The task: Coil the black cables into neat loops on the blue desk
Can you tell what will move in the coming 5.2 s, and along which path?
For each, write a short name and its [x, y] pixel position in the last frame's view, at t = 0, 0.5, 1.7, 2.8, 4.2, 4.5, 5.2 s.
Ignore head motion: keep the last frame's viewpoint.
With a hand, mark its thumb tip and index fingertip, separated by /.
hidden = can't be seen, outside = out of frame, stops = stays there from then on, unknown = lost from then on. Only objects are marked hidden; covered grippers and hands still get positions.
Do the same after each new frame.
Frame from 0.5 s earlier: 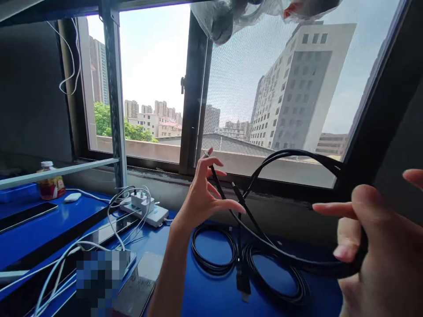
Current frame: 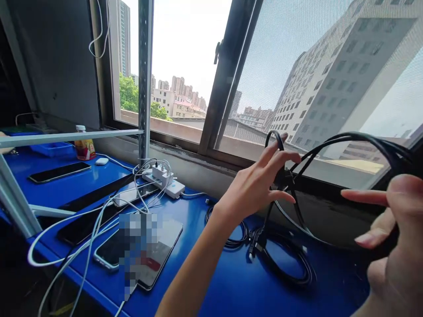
black HDMI cable: [324, 189] [317, 174] [251, 181] [233, 199] [254, 195] [253, 174] [262, 164]
left hand: [299, 202]/[302, 166] [286, 177]/[263, 160] [201, 124]/[199, 145] [229, 126]/[221, 151] [271, 156]/[260, 166] [275, 168]/[258, 154] [257, 147]/[244, 127]

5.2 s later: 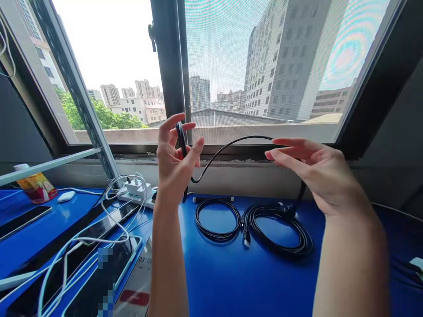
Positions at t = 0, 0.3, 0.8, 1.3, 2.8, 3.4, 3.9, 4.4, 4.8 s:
black HDMI cable: [221, 151] [221, 164] [221, 163] [249, 153] [226, 182] [234, 153] [223, 171] [269, 139] [230, 160]
left hand: [207, 136]/[190, 117] [210, 144]/[206, 122] [220, 139]/[211, 118] [155, 144]/[151, 130] [227, 144]/[221, 134] [206, 135]/[215, 147] [237, 137]/[228, 144] [226, 142]/[228, 147] [206, 141]/[196, 168]
right hand: [269, 150]/[271, 145] [230, 154]/[229, 154] [211, 162]/[207, 167] [325, 126]/[317, 146] [232, 165]/[233, 160] [239, 148]/[236, 147] [232, 157]/[234, 135] [300, 120]/[323, 98] [251, 152]/[268, 122]

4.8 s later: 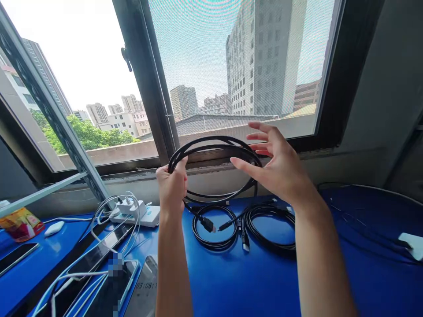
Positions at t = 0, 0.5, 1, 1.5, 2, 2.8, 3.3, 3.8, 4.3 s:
black HDMI cable: [213, 169] [206, 177] [230, 170] [254, 162] [248, 158] [228, 164] [230, 176] [224, 173] [217, 174]
left hand: [188, 153]/[180, 182] [182, 152]/[186, 177] [203, 162]/[208, 175] [231, 175]/[238, 202] [252, 178]/[264, 203] [207, 157]/[207, 157] [220, 163]/[213, 170] [216, 151]/[209, 171] [208, 152]/[196, 177]
right hand: [231, 159]/[244, 127] [203, 178]/[201, 177] [234, 150]/[231, 133] [260, 139]/[269, 114] [263, 146]/[274, 123] [232, 148]/[244, 122] [233, 149]/[232, 147] [225, 155]/[227, 143] [219, 154]/[227, 140]

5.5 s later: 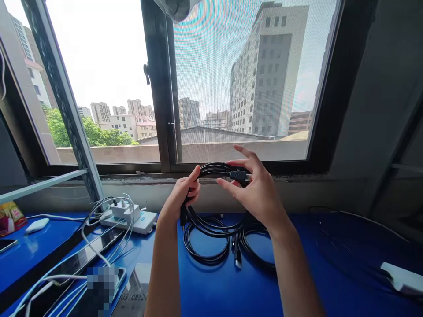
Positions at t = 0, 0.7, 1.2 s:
black HDMI cable: [215, 195] [208, 241] [209, 238]
left hand: [200, 163]/[188, 188] [201, 222]/[195, 217] [198, 225]/[194, 220]
right hand: [214, 177]/[221, 156] [211, 219]/[213, 217] [214, 221]/[217, 218]

